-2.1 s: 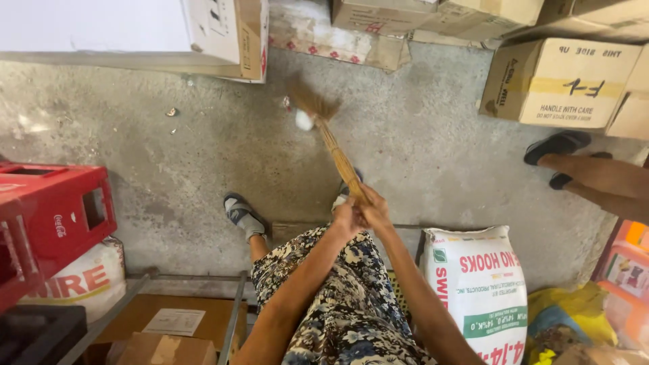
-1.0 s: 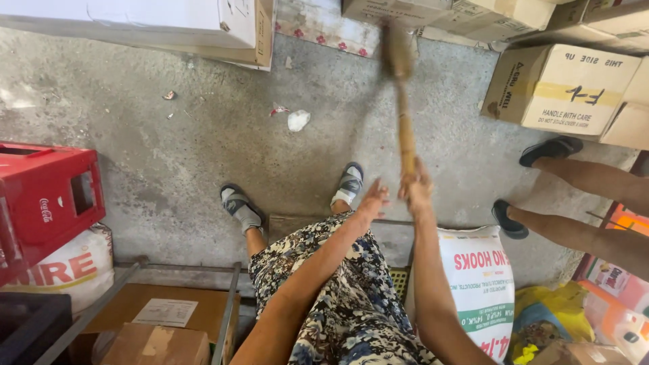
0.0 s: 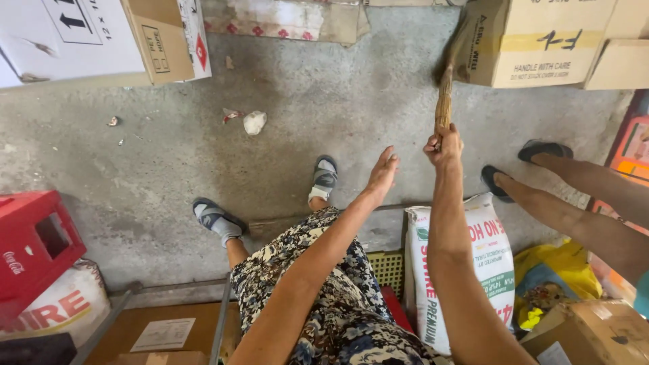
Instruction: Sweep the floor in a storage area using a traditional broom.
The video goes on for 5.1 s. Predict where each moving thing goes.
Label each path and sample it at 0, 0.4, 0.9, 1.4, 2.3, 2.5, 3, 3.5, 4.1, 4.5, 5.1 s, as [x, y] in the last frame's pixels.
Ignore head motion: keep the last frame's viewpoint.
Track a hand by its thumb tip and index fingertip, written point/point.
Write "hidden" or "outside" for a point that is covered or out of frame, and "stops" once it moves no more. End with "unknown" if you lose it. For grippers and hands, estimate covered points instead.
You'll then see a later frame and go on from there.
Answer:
straw broom: [445, 91] [331, 117] [284, 139] [224, 149] [196, 187] [191, 196] [209, 161] [178, 223] [23, 232] [116, 216] outside
left hand: [394, 157]/[388, 148] [316, 171]/[331, 175] [304, 206]/[307, 197] [244, 198]/[259, 192] [209, 230]/[217, 223] [233, 246]/[229, 238] [207, 195]/[221, 189] [196, 274]/[203, 261] [55, 270]/[64, 257] [115, 268]/[125, 246] [19, 224]/[36, 210]
right hand: [437, 127]/[436, 126] [323, 171]/[335, 149] [304, 208]/[307, 189] [244, 198]/[245, 179] [216, 227]/[217, 213] [243, 241]/[241, 229] [210, 191]/[214, 179] [207, 270]/[205, 260] [87, 251]/[86, 242] [172, 243]/[170, 242] [49, 206]/[56, 200]

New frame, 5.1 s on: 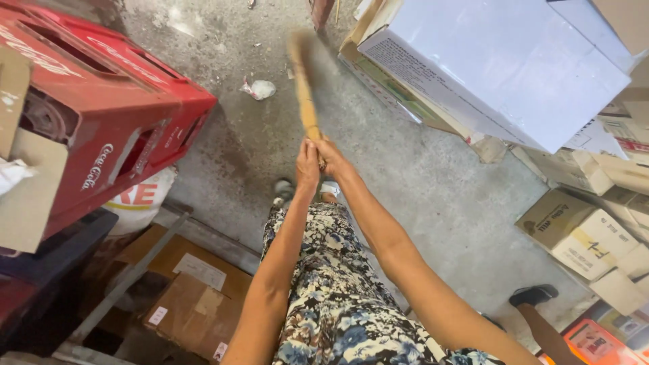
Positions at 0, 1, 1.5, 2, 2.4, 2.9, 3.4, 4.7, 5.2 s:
straw broom: [305, 99] [278, 126] [308, 191] [271, 115] [250, 87] [240, 214] [252, 145] [247, 152] [236, 58]
left hand: [313, 145]/[311, 138] [276, 174]/[277, 169] [295, 199]/[294, 195] [267, 166]/[265, 154] [265, 147]/[259, 136] [276, 229]/[269, 225] [284, 149]/[286, 147] [300, 163]/[288, 164] [285, 104]/[279, 94]
right hand: [310, 138]/[311, 136] [279, 170]/[289, 159] [300, 197]/[295, 198] [270, 156]/[273, 150] [264, 142]/[268, 129] [270, 230]/[269, 217] [286, 147]/[286, 147] [293, 161]/[288, 152] [274, 99]/[272, 82]

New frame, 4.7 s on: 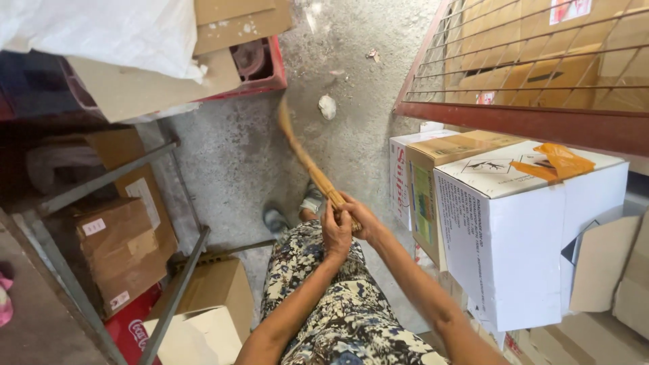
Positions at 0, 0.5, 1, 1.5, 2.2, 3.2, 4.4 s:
straw broom: [309, 164] [361, 101] [350, 224] [331, 107] [350, 343] outside [408, 152]
red wire mesh gate: [527, 71] [527, 71] [527, 71] [527, 71] [527, 71] outside outside
left hand: [346, 208]/[330, 198] [365, 158]/[363, 145] [314, 203]/[318, 198] [308, 152]/[304, 149] [328, 280]/[328, 283] [533, 200]/[575, 156] outside
right hand: [339, 201]/[335, 188] [364, 150]/[367, 135] [334, 227]/[332, 228] [298, 181]/[313, 170] [339, 323]/[335, 317] outside [381, 195]/[372, 189]

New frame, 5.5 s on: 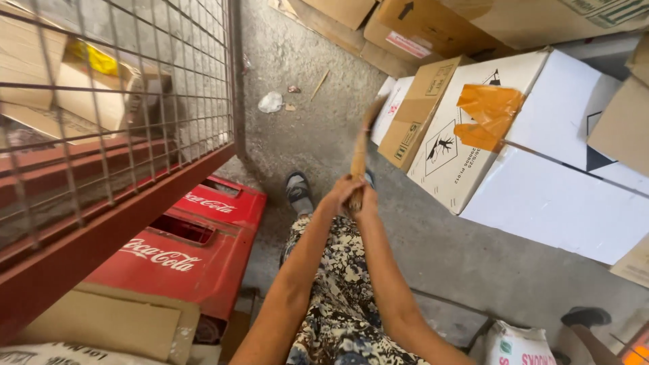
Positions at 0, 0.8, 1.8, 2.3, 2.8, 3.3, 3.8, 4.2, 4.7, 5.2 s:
straw broom: [361, 150] [306, 163] [346, 129] [310, 50] [315, 75] [357, 74] [337, 80] [334, 56] [336, 69] [282, 24]
left hand: [361, 180]/[355, 175] [307, 202]/[303, 193] [337, 170]/[338, 161] [309, 83]/[310, 77] [329, 132]/[324, 122] [352, 126]/[350, 116] [364, 133]/[360, 124] [333, 111]/[331, 108] [323, 100]/[319, 97] [307, 81]/[305, 71]
right hand: [360, 177]/[353, 175] [312, 195]/[307, 189] [342, 165]/[337, 162] [306, 78]/[305, 79] [339, 129]/[332, 123] [363, 123]/[356, 117] [364, 116]/[358, 115] [337, 100]/[341, 87] [334, 107]/[335, 111] [305, 102]/[310, 75]

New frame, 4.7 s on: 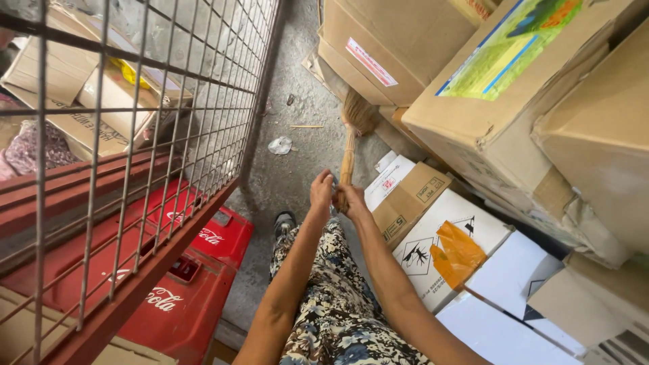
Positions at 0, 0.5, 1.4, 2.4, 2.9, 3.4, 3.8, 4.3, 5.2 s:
straw broom: [349, 152] [314, 111] [280, 62] [293, 39] [286, 57] [308, 108] [314, 119] [320, 173] [287, 295]
red wire mesh gate: [142, 157] [142, 157] [142, 157] [142, 157] [142, 157] [142, 157] [142, 157] [142, 157] [222, 156]
left hand: [331, 177]/[328, 170] [322, 160]/[322, 149] [288, 111]/[291, 108] [294, 104]/[307, 103] [297, 115]/[297, 113] [306, 192]/[307, 183] [302, 207]/[303, 198] [231, 252]/[223, 252] [206, 301]/[191, 289]
right hand: [339, 184]/[339, 187] [317, 188]/[327, 162] [289, 114]/[293, 93] [297, 112]/[313, 83] [301, 107]/[305, 88] [316, 165]/[322, 133] [328, 192]/[333, 161] [314, 226]/[327, 202] [307, 317]/[305, 323]

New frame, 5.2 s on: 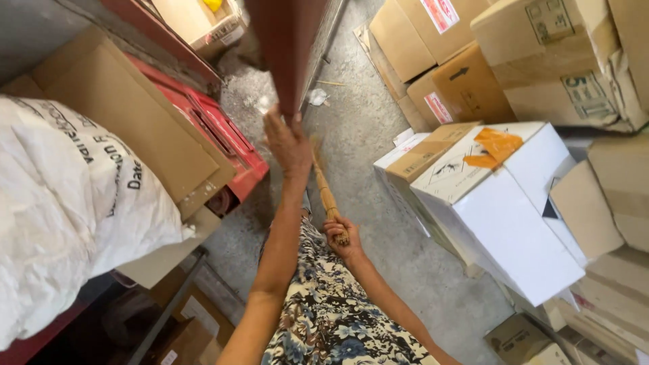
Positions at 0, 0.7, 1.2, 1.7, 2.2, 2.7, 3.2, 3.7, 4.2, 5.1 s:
straw broom: [324, 189] [333, 205] [315, 156] [300, 134] [299, 233] [305, 148] [273, 116] [256, 107] [246, 107] [263, 88]
red wire mesh gate: [299, 51] [432, 73] [464, 56] stops
left hand: [296, 112]/[281, 103] [420, 142]/[402, 123] [385, 147]/[381, 130] [321, 167]/[321, 169] [322, 220]/[329, 217] [327, 165]/[333, 165] [304, 148]/[306, 144] [278, 116]/[280, 119] [269, 120]/[265, 122] [282, 110]/[277, 111]
right hand: [339, 214]/[336, 219] [341, 226]/[332, 232] [321, 157]/[315, 160] [322, 173]/[318, 165] [319, 227]/[315, 230] [326, 170]/[323, 163] [299, 140]/[298, 137] [281, 115]/[278, 117] [272, 115]/[270, 113] [283, 107]/[279, 105]

